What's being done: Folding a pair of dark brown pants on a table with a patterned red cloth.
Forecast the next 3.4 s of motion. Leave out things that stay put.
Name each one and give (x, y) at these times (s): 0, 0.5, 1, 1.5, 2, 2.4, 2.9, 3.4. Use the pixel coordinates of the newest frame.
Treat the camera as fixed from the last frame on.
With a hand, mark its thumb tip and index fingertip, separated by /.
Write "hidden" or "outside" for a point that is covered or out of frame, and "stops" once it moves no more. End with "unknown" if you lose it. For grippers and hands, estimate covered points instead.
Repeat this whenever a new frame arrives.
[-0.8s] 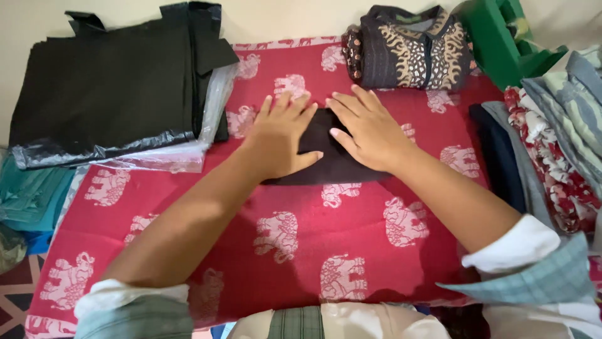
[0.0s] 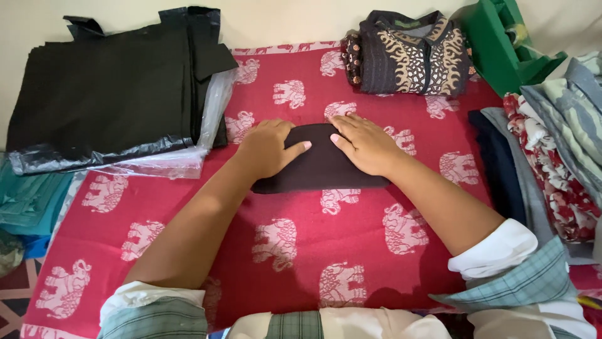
folded dark brown pants: (321, 159) (315, 157) (317, 158) (317, 156) (305, 106) (294, 62) (291, 61) (297, 63)
left hand: (305, 146)/(291, 129) (290, 131)/(280, 128) (283, 133)/(279, 137) (280, 132)/(285, 132) (216, 96)/(224, 85) (244, 108)/(249, 93) (247, 109)/(257, 99) (250, 109)/(262, 102)
right hand: (334, 137)/(332, 120) (324, 178)/(308, 124) (331, 194)/(305, 120) (329, 184)/(319, 139) (316, 124)/(307, 94) (303, 78)/(292, 47) (280, 79)/(278, 26) (273, 98)/(272, 57)

